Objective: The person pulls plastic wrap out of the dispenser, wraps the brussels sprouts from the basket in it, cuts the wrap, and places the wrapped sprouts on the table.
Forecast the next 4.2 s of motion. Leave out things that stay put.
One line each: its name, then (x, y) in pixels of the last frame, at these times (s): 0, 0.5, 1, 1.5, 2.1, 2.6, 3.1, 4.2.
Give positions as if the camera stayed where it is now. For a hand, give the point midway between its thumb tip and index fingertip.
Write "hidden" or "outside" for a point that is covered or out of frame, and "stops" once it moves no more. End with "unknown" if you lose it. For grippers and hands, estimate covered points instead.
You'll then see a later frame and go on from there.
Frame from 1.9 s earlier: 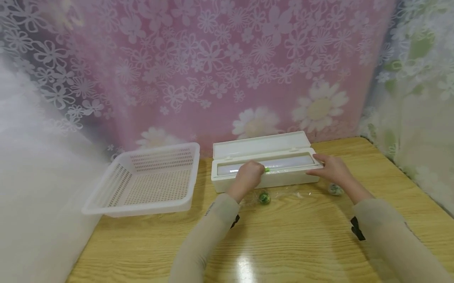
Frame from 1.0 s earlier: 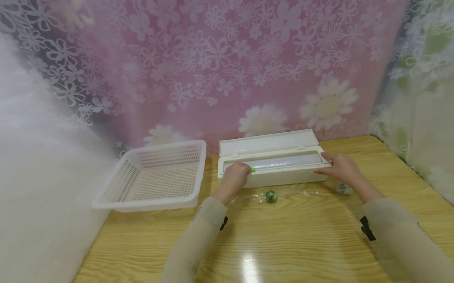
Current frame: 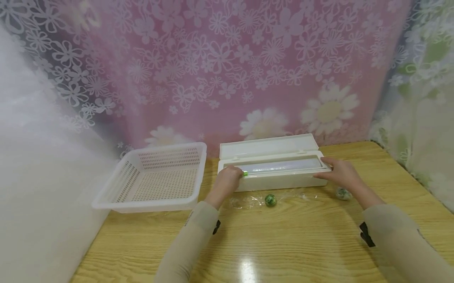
green slide cutter of the dispenser: (245, 174) (245, 174) (240, 174) (234, 175) (233, 175) (228, 175) (222, 176) (222, 174)
left hand: (247, 176) (246, 176) (239, 177) (235, 177) (235, 170) (234, 175) (229, 176) (255, 174)
right hand: (321, 166) (321, 167) (321, 166) (321, 166) (321, 166) (321, 166) (321, 166) (315, 180)

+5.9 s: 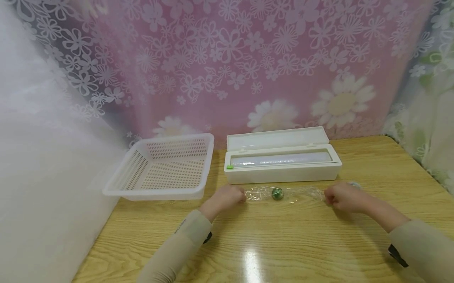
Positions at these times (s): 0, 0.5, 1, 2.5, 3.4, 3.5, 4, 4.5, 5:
green brussels sprout: (277, 193) (277, 193) (278, 193) (277, 194) (272, 211) stops
sheet of clear plastic wrap: (284, 194) (282, 194) (278, 193) (279, 195) (272, 223) (270, 221) (266, 217) (272, 205) (272, 199)
left hand: (246, 203) (267, 189) (281, 195) (276, 190) (273, 212) (273, 212) (272, 209) (275, 207) (276, 209)
right hand: (336, 201) (306, 189) (284, 193) (283, 190) (282, 215) (282, 215) (276, 213) (279, 206) (276, 209)

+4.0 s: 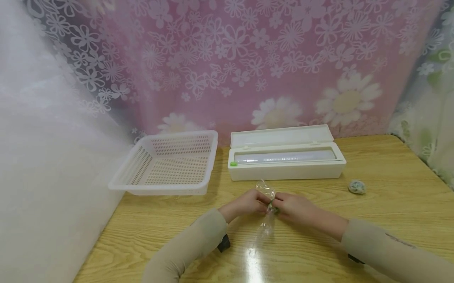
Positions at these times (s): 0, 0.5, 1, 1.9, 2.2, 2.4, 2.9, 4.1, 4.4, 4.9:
sheet of clear plastic wrap: (269, 214) (275, 202) (275, 196) (278, 197) stops
left hand: (275, 206) (278, 204) (279, 207) (282, 201) (282, 198) (280, 198) (281, 198) stops
right hand: (279, 210) (282, 203) (279, 206) (283, 202) (283, 203) (283, 202) (284, 201) (283, 196) (283, 193) (285, 197)

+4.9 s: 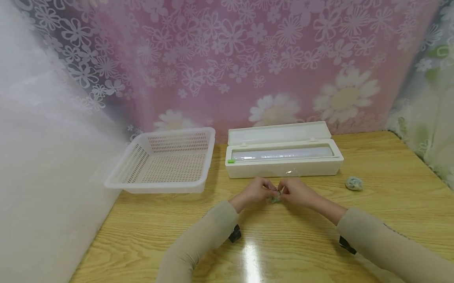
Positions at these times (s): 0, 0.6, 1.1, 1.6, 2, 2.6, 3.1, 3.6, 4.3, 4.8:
green brussels sprout: (276, 197) (276, 199) (276, 198) (278, 198) (280, 202) stops
sheet of clear plastic wrap: (277, 196) (277, 197) (278, 196) (279, 196) (280, 199) (283, 200) (283, 199) (281, 201) stops
left hand: (281, 194) (282, 192) (277, 188) (280, 194) (283, 198) (285, 196) (286, 196) (287, 204) (287, 203) (285, 200)
right hand: (283, 194) (282, 197) (283, 196) (284, 195) (286, 195) (285, 189) (288, 181) (289, 201) (287, 202) (285, 202)

